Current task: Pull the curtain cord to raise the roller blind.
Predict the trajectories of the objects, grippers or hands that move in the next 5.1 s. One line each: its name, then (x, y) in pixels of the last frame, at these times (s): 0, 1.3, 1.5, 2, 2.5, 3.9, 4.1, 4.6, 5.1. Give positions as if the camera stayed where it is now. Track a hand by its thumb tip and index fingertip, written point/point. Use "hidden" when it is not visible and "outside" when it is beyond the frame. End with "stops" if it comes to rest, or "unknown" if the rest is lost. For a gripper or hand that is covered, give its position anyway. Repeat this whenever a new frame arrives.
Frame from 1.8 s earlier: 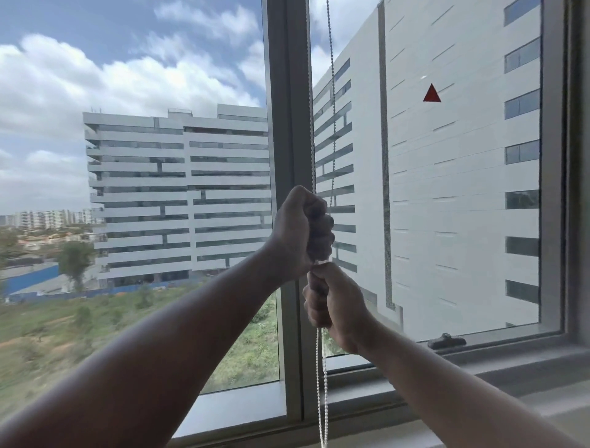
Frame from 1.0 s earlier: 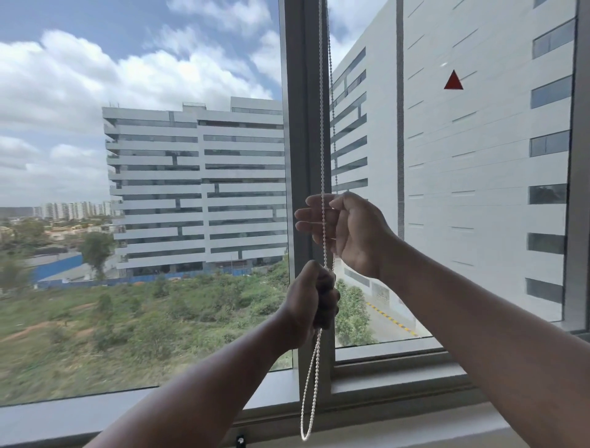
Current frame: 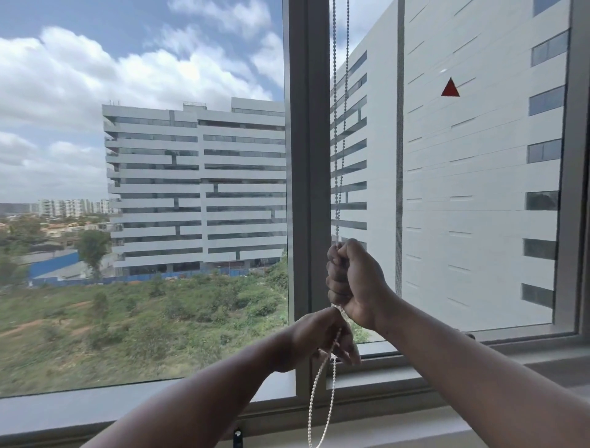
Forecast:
white beaded blind cord: (337, 236) (330, 226) (327, 242) (336, 252) (337, 264) (330, 224) (331, 214) (329, 219) (335, 238)
left hand: (345, 326)/(351, 347) (331, 254)/(317, 259) (328, 281)/(315, 286) (339, 286)/(327, 290) (336, 275)/(339, 289) (326, 229)/(317, 237) (331, 223)/(322, 235) (332, 225)/(318, 235) (337, 250)/(324, 260)
right hand: (339, 258)/(345, 265) (326, 307)/(335, 324) (330, 327)/(327, 341) (334, 201)/(312, 196) (340, 225)/(341, 223) (337, 258)/(322, 264) (348, 190)/(325, 185) (333, 177)/(320, 178) (337, 200)/(338, 201)

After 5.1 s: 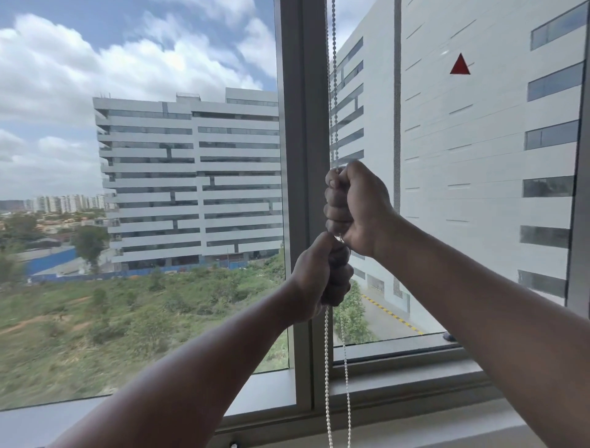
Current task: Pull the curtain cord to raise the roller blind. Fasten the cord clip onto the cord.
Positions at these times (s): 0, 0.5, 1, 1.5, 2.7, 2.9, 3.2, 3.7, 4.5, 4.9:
white beaded blind cord: (338, 237) (345, 189) (335, 217) (331, 258) (302, 325) (308, 337) (318, 336) (313, 334) (333, 393) (333, 393)
left hand: (341, 252)/(326, 264) (323, 208)/(342, 215) (334, 146)/(347, 159) (329, 200)/(343, 216) (285, 424)/(294, 435) (286, 443)/(295, 447) (296, 445)/(303, 446) (318, 430)/(319, 429) outside/(242, 440) outside
right hand: (340, 192)/(342, 193) (346, 207)/(350, 215) (337, 217)/(344, 244) (329, 266)/(338, 296) outside outside outside outside/(330, 435) outside outside/(240, 445)

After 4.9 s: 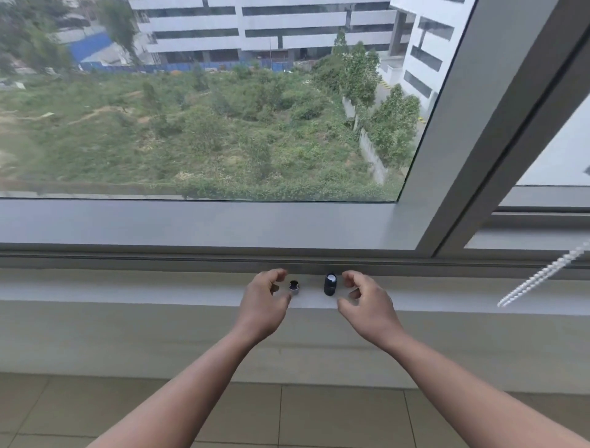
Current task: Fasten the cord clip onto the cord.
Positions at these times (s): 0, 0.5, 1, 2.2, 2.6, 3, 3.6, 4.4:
white beaded blind cord: (546, 272) (546, 272) (546, 272) (546, 272) (546, 272) outside (526, 143) outside
black cord clip body: (330, 285) (331, 282) (337, 282) (524, 339) (583, 364) (571, 368) (580, 364) (567, 376)
small silver clip cap: (294, 287) (294, 285) (306, 282) (535, 314) (568, 327) (577, 348) (571, 333) (538, 343)
left hand: (290, 290)/(286, 273) (300, 287)/(296, 275) (308, 288)/(312, 277) (528, 316)/(562, 310) (579, 338)/outside (578, 352)/outside (577, 341)/outside (560, 360)/(550, 341)
right hand: (339, 302)/(339, 279) (325, 292)/(336, 273) (328, 287)/(336, 276) (509, 348)/(505, 332) (564, 367)/(564, 353) (557, 374)/(556, 351) (552, 364)/(561, 343) (535, 375)/(550, 361)

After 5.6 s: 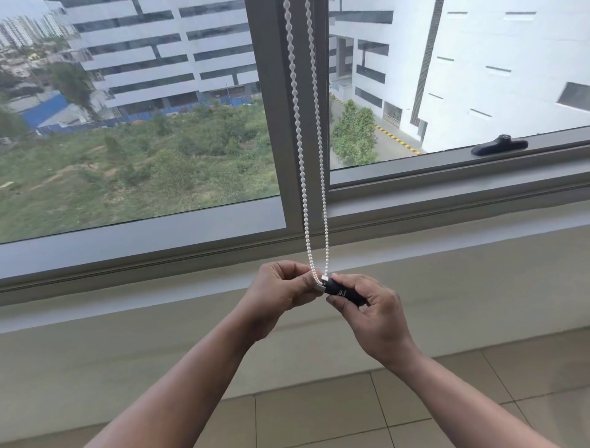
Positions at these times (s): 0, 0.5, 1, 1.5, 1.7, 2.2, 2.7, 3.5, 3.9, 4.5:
white beaded blind cord: (302, 171) (313, 164) (301, 164) (274, 165) (274, 165) (304, 153) (330, 152) (311, 133) (311, 131) (308, 116)
black cord clip body: (343, 292) (346, 282) (351, 272) (345, 271) (346, 272) (347, 281) (334, 293) (309, 243) (306, 230) (307, 232)
small silver clip cap: (318, 286) (315, 277) hidden hidden hidden hidden (332, 280) (307, 230) (306, 217) (307, 219)
left hand: (322, 277)/(324, 279) (324, 281)/(325, 267) (329, 270)/(331, 257) (325, 259)/(327, 252) (326, 260)/(330, 253) (333, 262)/(335, 257) (337, 286)/(338, 275) (308, 237)/(306, 229) (305, 226)/(305, 219) (307, 228)/(311, 219)
right hand: (331, 298)/(331, 279) (335, 292)/(341, 275) (341, 281)/(347, 268) (344, 280)/(342, 259) (348, 279)/(349, 259) (336, 285)/(337, 274) (323, 291)/(326, 279) (305, 246)/(305, 237) (305, 235)/(306, 228) (313, 235)/(320, 207)

